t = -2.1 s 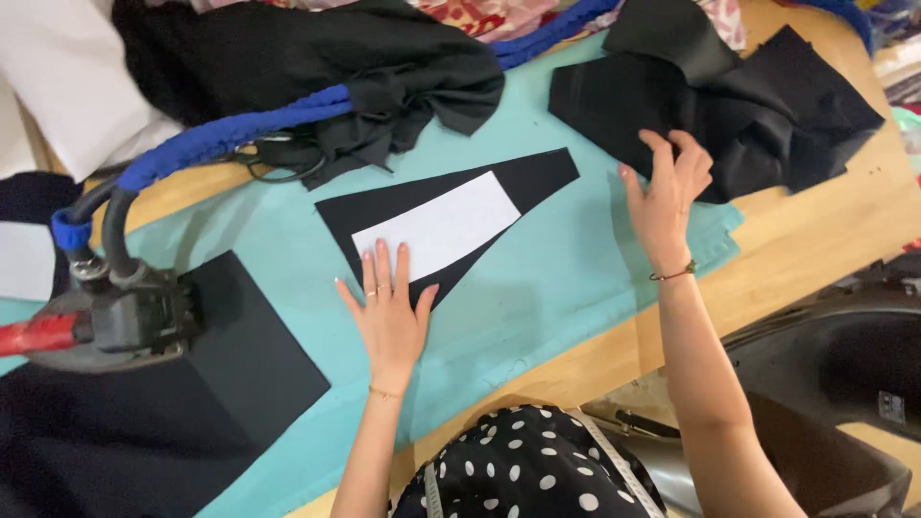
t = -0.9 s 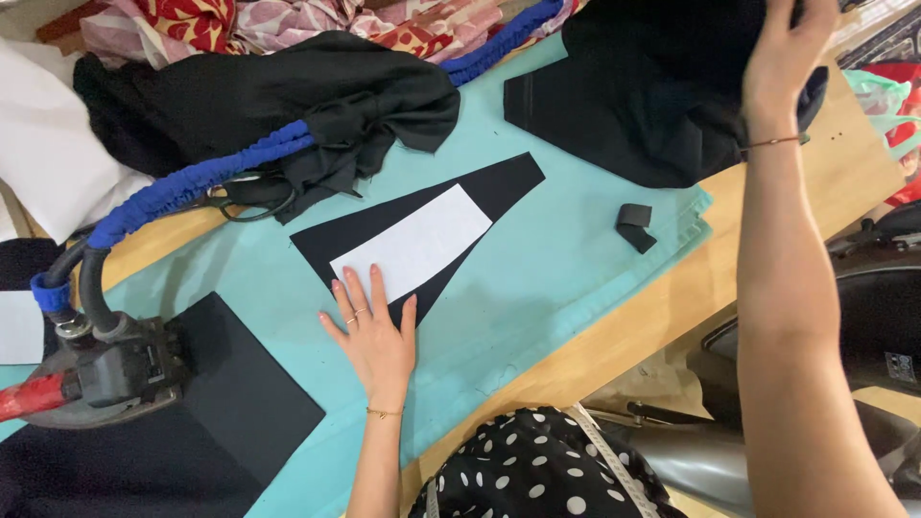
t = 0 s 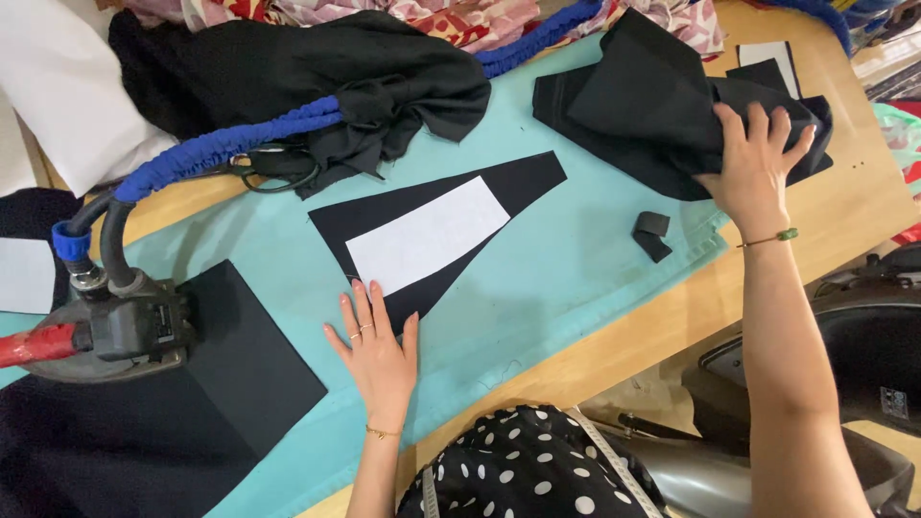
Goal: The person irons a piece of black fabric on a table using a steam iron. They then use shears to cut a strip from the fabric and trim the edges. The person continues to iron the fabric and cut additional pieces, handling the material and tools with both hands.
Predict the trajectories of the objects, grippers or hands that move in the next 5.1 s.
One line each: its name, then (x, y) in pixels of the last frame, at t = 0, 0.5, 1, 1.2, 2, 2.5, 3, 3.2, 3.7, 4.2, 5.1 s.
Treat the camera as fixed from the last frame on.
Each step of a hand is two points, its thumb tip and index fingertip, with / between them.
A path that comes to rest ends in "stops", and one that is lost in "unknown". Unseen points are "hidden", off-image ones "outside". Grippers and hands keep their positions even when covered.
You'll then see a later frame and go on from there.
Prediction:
bunch of black fabric scraps: (669, 108) (766, 90) (557, 248) (486, 287) outside outside hidden hidden hidden hidden hidden
left hand: (414, 316)/(372, 285) (416, 315)/(378, 288) (439, 336)/(445, 302) (388, 362)/(385, 332) outside outside outside outside (267, 513)/(235, 471) (304, 462)/(263, 423) (305, 441)/(264, 411)
right hand: (697, 176)/(722, 117) (874, 123)/(910, 79) (624, 191)/(625, 160) (555, 250)/(544, 223) (228, 496)/(195, 461) outside/(183, 484) outside outside (198, 471)/(143, 450) (216, 425)/(171, 397) (194, 412)/(163, 380)

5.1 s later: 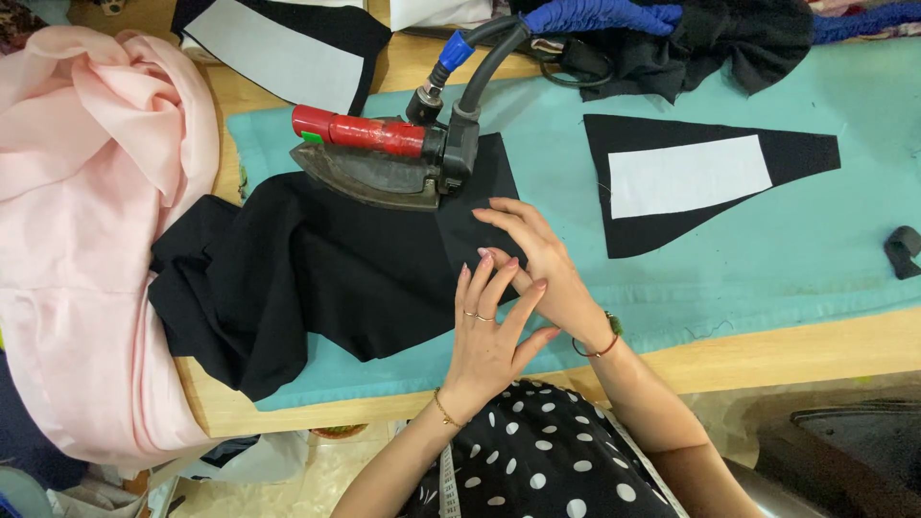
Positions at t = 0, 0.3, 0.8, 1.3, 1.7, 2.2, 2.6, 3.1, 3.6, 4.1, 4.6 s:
steam iron with red handle: (386, 158) (386, 158) (386, 158) (386, 158) (386, 158) (386, 158) (407, 164) (419, 154) (443, 162) (432, 161) (430, 157)
left hand: (556, 330)/(541, 284) (557, 328)/(544, 286) (555, 323)/(551, 286) (556, 321)/(547, 279) (558, 320)/(542, 275) (566, 324)/(536, 267) (490, 258)/(430, 212) (417, 260)/(381, 233) (419, 251)/(384, 226) (447, 213)/(394, 176) (464, 207)/(402, 170)
right hand: (485, 256)/(480, 212) (486, 255)/(478, 212) (487, 246)/(477, 208) (494, 243)/(479, 206) (490, 247)/(476, 209) (476, 251)/(471, 210) (391, 194)/(357, 133) (368, 154)/(349, 111) (400, 162)/(377, 120) (395, 151)/(394, 134) (399, 148)/(394, 132)

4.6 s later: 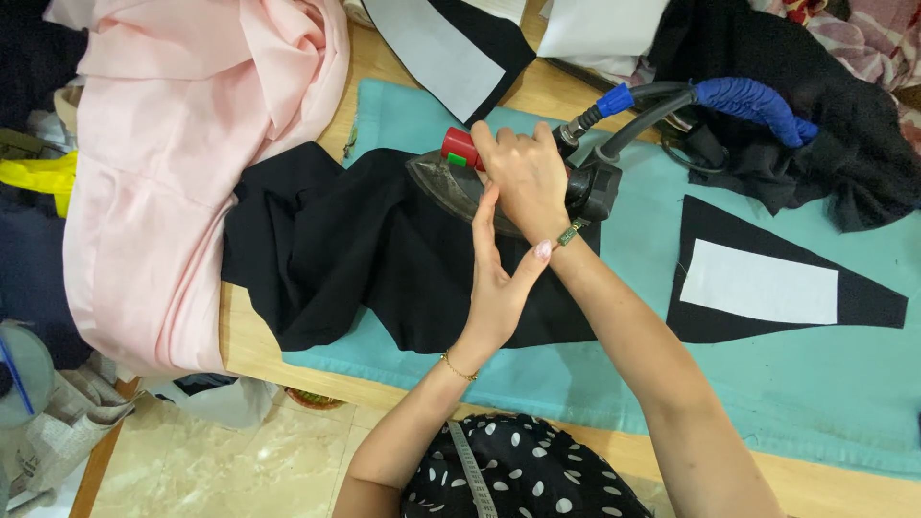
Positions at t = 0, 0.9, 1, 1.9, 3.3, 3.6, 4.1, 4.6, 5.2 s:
left hand: (547, 248)/(494, 187) (547, 239)/(494, 185) (542, 237)/(491, 185) (490, 191)/(485, 181) (487, 177)/(483, 173) (491, 189)/(484, 178) (500, 192)/(492, 182) (485, 185)/(484, 176) (489, 182)/(485, 172)

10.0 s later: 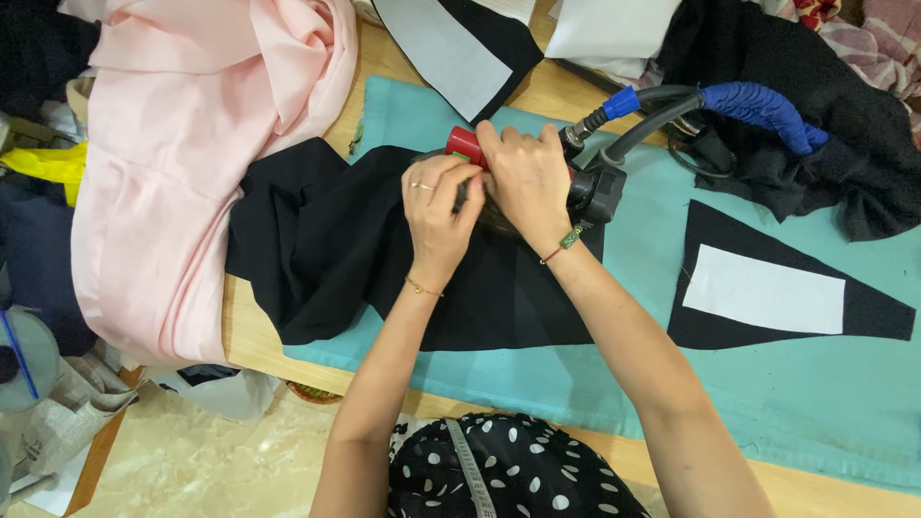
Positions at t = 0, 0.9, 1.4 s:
left hand: (480, 181)/(475, 171) (532, 239)/(490, 186) (533, 236)/(492, 191)

